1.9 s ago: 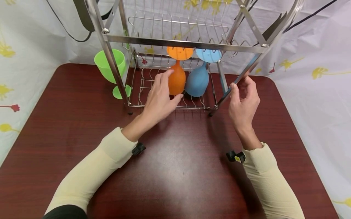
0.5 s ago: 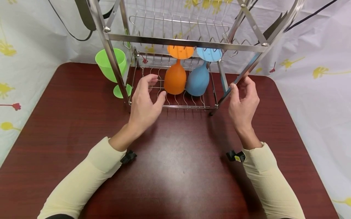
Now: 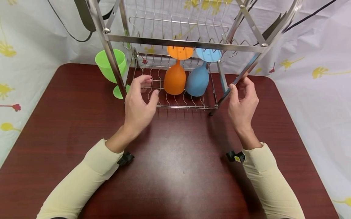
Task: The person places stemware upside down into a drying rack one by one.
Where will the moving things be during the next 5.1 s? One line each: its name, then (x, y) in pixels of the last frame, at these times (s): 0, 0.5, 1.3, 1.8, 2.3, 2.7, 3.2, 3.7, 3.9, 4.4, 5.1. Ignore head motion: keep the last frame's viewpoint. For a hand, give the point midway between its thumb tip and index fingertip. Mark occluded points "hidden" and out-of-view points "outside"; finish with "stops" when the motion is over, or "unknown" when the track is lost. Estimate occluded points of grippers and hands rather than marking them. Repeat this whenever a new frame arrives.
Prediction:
left hand: (156, 84) (150, 83) (137, 82) (129, 81) (118, 77) (109, 76) (106, 71) (106, 70) (107, 70) (105, 68) (111, 65)

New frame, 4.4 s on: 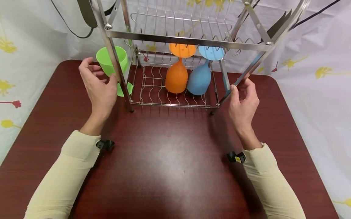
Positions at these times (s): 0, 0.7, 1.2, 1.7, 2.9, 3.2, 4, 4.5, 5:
green plastic goblet: (115, 68) (115, 68) (115, 68) (115, 67) (110, 69) (109, 69) (106, 68) (103, 65) (102, 67)
left hand: (105, 65) (112, 62) (111, 60) (112, 60) (109, 58) (109, 60) (105, 61) (102, 59) (101, 61)

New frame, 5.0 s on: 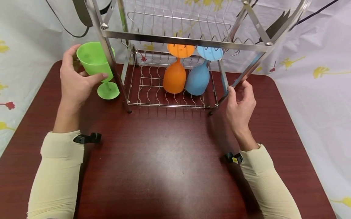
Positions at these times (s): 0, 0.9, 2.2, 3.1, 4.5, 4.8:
green plastic goblet: (98, 67) (96, 71) (91, 83) (95, 84) (109, 94) (113, 94)
left hand: (97, 61) (91, 66) (83, 78) (86, 81) (102, 90) (106, 90)

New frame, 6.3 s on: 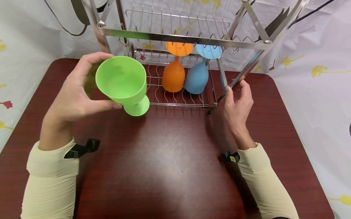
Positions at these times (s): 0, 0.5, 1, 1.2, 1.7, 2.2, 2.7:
green plastic goblet: (124, 85) (131, 85) (138, 84) (141, 84) (146, 84) (148, 85) (149, 87)
left hand: (121, 84) (127, 84) (134, 85) (137, 86) (144, 87) stops

